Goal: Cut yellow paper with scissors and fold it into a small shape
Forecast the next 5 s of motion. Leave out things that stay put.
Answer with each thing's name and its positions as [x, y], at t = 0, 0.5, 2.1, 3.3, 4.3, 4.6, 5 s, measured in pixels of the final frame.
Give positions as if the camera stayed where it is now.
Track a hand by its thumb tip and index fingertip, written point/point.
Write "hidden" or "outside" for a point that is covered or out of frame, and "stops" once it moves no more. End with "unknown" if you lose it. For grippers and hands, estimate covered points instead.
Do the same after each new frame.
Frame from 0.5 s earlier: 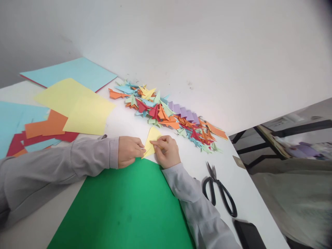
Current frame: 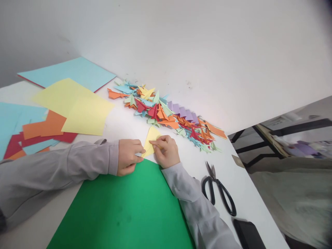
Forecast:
right hand: [155, 145]/[150, 142] [155, 146]/[150, 142] [171, 141]/[179, 135] [157, 142]/[164, 133] [154, 146]/[162, 134] stops

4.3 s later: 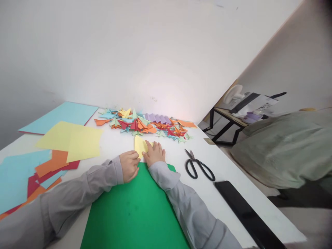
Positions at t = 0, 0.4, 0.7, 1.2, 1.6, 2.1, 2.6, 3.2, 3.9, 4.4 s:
folded yellow paper: [141, 147] [140, 147] [140, 147] [142, 146] [142, 147] [139, 148] [146, 147] [131, 171] [131, 183] [129, 183]
left hand: [140, 168]/[139, 168] [139, 169]/[132, 173] [140, 168]/[133, 173] [141, 164]/[140, 157] [134, 157]/[138, 155] [131, 151]/[135, 151] [136, 143]/[136, 143] [137, 145]/[134, 144] [140, 157]/[140, 160] [140, 157]/[140, 161]
right hand: [144, 152]/[147, 141] [144, 152]/[147, 141] [145, 153]/[147, 142] [145, 153]/[150, 144] [148, 152]/[151, 145] [143, 151]/[138, 151] [136, 160]/[134, 155] [147, 148]/[145, 160] [137, 148]/[140, 159] [137, 151]/[143, 160]

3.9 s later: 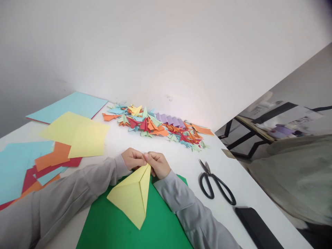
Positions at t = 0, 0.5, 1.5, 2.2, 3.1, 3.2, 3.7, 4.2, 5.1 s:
folded yellow paper: [134, 194] [132, 193] [145, 183] [162, 174] [133, 195] [132, 193] [134, 192] [131, 194] [135, 190]
left hand: [148, 164]/[147, 166] [148, 163]/[147, 168] [145, 164]/[146, 168] [140, 163]/[138, 166] [148, 167]/[146, 170] [148, 167]/[146, 170] [148, 166]/[146, 168] [148, 164]/[145, 170] [147, 156]/[144, 156]
right hand: [145, 153]/[148, 165] [145, 156]/[151, 166] [160, 148]/[163, 161] [171, 143]/[173, 155] [146, 161]/[149, 164] [146, 161]/[150, 165] [153, 151]/[151, 162] [148, 156]/[149, 164] [142, 164]/[147, 168]

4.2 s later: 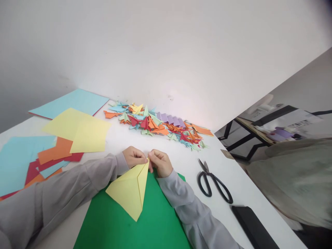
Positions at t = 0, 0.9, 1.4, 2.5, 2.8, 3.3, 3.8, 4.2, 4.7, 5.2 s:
folded yellow paper: [131, 189] [135, 185] [136, 188] [140, 184] [142, 182] [142, 163] [140, 163] [140, 162] [139, 162] [143, 152]
left hand: [149, 160]/[145, 167] [147, 153]/[145, 152] [149, 150]/[141, 157] [151, 157]/[139, 159] [145, 142]/[140, 154] [147, 151]/[141, 153] [145, 144]/[142, 146] [144, 143]/[141, 147] [145, 144]/[142, 148] [143, 146]/[143, 144]
right hand: [148, 153]/[149, 161] [142, 160]/[147, 165] [137, 163]/[143, 170] [139, 164]/[143, 170] [140, 164]/[146, 168] [146, 155]/[149, 163] [151, 153]/[153, 166] [159, 146]/[156, 162] [153, 151]/[151, 160] [150, 152]/[150, 149]

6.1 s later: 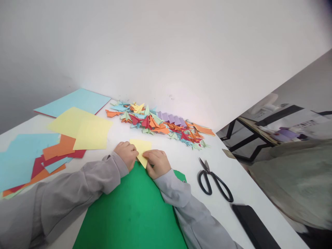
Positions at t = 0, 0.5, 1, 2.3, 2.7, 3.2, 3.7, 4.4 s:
left hand: [135, 156]/[137, 157] [135, 155]/[136, 155] [136, 149]/[134, 152] [135, 151]/[134, 152] [136, 153]/[142, 150] stops
right hand: [147, 162]/[141, 157] [145, 157]/[144, 155] [148, 150]/[148, 155] [146, 151]/[150, 155] [145, 151]/[149, 156] [145, 151]/[149, 156] [146, 150]/[151, 158] [145, 151]/[150, 155]

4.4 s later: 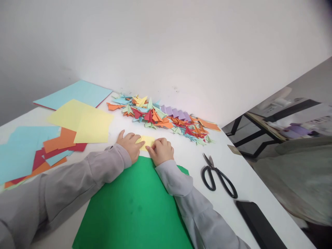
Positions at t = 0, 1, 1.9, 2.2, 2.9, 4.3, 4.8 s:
right hand: [147, 145]/[152, 149] [147, 153]/[141, 150] [147, 154]/[144, 152] [148, 157]/[144, 154] [147, 155]/[140, 151] [148, 152]/[147, 145] [149, 149]/[146, 148]

